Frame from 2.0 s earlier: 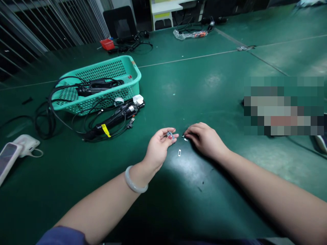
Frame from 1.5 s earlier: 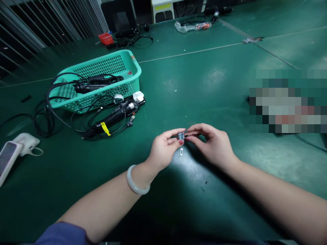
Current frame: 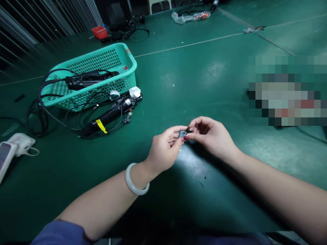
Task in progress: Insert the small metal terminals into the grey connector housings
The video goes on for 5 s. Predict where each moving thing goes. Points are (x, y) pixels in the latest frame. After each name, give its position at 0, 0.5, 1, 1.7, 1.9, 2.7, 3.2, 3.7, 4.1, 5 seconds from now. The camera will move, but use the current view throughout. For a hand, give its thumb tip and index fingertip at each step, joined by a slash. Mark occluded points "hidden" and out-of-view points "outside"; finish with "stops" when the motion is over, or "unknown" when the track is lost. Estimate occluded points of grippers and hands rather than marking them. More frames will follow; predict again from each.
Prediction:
grey connector housing: (182, 134) (170, 127) (175, 130) (186, 139) (187, 142) (174, 129) (182, 138) (179, 133) (168, 125) (171, 127)
rectangular slotted metal terminal: (180, 148) (180, 148) (180, 148) (180, 148) (180, 148) (180, 148) (180, 148) (180, 148) (180, 147) (183, 138)
left hand: (185, 138)/(187, 128) (174, 127)/(171, 123) (182, 133)/(174, 126) (192, 141)/(190, 135) (192, 143)/(193, 136) (174, 129)/(175, 126) (190, 143)/(180, 134) (184, 134)/(175, 129) (170, 126)/(166, 123) (175, 127)/(171, 123)
right hand: (181, 136)/(189, 129) (197, 136)/(196, 134) (197, 130)/(196, 135) (197, 136)/(190, 142) (196, 137)/(189, 144) (187, 132)/(187, 132) (190, 135)/(188, 136) (191, 133)/(187, 134) (182, 145)/(178, 144) (187, 137)/(186, 138)

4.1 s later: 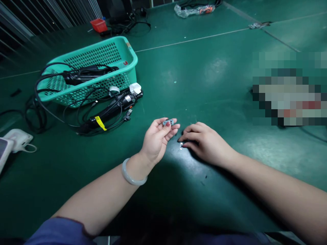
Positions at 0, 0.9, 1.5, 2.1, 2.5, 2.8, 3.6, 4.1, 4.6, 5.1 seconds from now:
grey connector housing: (169, 122) (172, 125) (183, 133) (181, 135) (169, 123) (171, 125) (177, 129) stops
rectangular slotted metal terminal: (181, 146) (184, 136) (190, 131) (184, 134) hidden hidden hidden hidden hidden hidden
tiny black insert: (177, 135) hidden hidden hidden hidden (177, 135) (183, 131) (184, 131) hidden hidden
left hand: (171, 124)/(167, 121) (177, 126)/(172, 121) (190, 139)/(182, 130) (191, 140)/(183, 130) (175, 124)/(168, 119) (178, 126)/(170, 121) (185, 133)/(176, 126) stops
right hand: (183, 143)/(179, 143) (189, 136)/(187, 136) (197, 127)/(195, 131) (191, 132)/(188, 133) (179, 137)/(174, 131) (179, 135)/(177, 135) (184, 132)/(185, 133) (186, 131)/(188, 133) (187, 131)/(186, 132) (187, 132)/(184, 130)

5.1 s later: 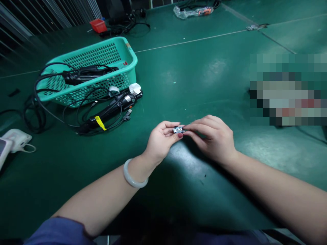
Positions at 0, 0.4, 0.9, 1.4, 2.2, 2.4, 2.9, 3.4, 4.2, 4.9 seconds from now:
grey connector housing: (178, 129) (179, 129) (177, 127) (126, 142) (113, 145) (110, 142) (172, 121) (180, 123) (182, 126) (188, 131)
left hand: (186, 134)/(178, 126) (185, 134)/(178, 125) (179, 129)/(180, 121) (130, 142)/(129, 134) (120, 146)/(116, 144) (116, 142)/(113, 138) (171, 118)/(174, 116) (177, 121)/(179, 118) (186, 130)/(186, 119) (193, 137)/(191, 122)
right hand: (186, 132)/(184, 129) (184, 130)/(184, 127) (182, 130)/(183, 129) (194, 122)/(192, 123) (196, 122)/(191, 124) (196, 121)/(192, 123) (194, 123)/(190, 125) (179, 137)/(178, 135) (189, 126)/(187, 128) (189, 127)/(192, 132)

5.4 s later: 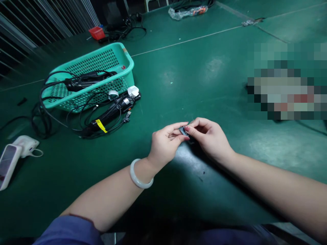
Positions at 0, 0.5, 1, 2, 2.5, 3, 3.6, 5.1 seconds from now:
grey connector housing: (184, 131) (167, 121) (169, 121) (181, 128) (184, 131) (182, 129) (178, 127) (173, 122)
left hand: (190, 136)/(187, 124) (173, 121)/(167, 114) (174, 124)/(170, 115) (185, 129)/(182, 121) (190, 135)/(183, 127) (188, 133)/(182, 126) (186, 130)/(178, 124) (174, 122)/(173, 116)
right hand: (183, 128)/(189, 132) (184, 132)/(179, 129) (188, 126)/(186, 130) (193, 128)/(191, 133) (191, 131)/(185, 129) (189, 129)/(183, 128) (188, 127)/(182, 116) (184, 132)/(186, 133)

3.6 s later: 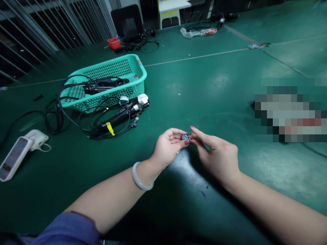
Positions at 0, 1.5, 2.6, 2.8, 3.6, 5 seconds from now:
grey connector housing: (185, 137) (180, 132) (178, 130) (181, 132) (178, 131) (183, 134)
tiny black insert: hidden hidden (181, 142) (189, 135) hidden hidden
left hand: (193, 141)/(185, 134) (181, 131)/(180, 126) (181, 132)/(175, 128) (185, 135)/(178, 130) (181, 132)/(175, 128) (187, 138)/(180, 132)
right hand: (195, 138)/(191, 127) (190, 143)/(192, 143) (184, 142)/(182, 143) (190, 137)/(189, 136) (182, 153)/(178, 150) (195, 137)/(191, 139)

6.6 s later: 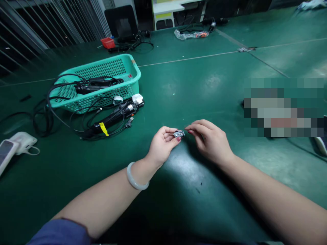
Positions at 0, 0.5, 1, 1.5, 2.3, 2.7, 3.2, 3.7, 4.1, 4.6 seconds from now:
grey connector housing: (179, 134) (139, 136) (100, 159) (110, 152) (170, 130) (172, 130) (179, 134) (180, 135) stops
small bent metal terminal: hidden hidden hidden hidden (179, 146) (181, 142) (185, 137) (183, 138) (185, 138) (186, 136)
left hand: (182, 138)/(175, 132) (139, 137)/(137, 133) (102, 158)/(100, 153) (115, 153)/(111, 149) (170, 128)/(172, 126) (173, 128)/(172, 126) (182, 134)/(183, 128) (185, 140)/(184, 129) (186, 143)/(186, 129) (185, 143)/(185, 128)
right hand: (191, 130)/(184, 130) (191, 129)/(186, 130) (192, 129)/(187, 129) (192, 129)/(187, 130) (188, 140)/(183, 137) (178, 146)/(175, 143) (187, 134)/(185, 137) (187, 138)/(183, 137) (187, 136)/(187, 138) (186, 135)/(185, 138)

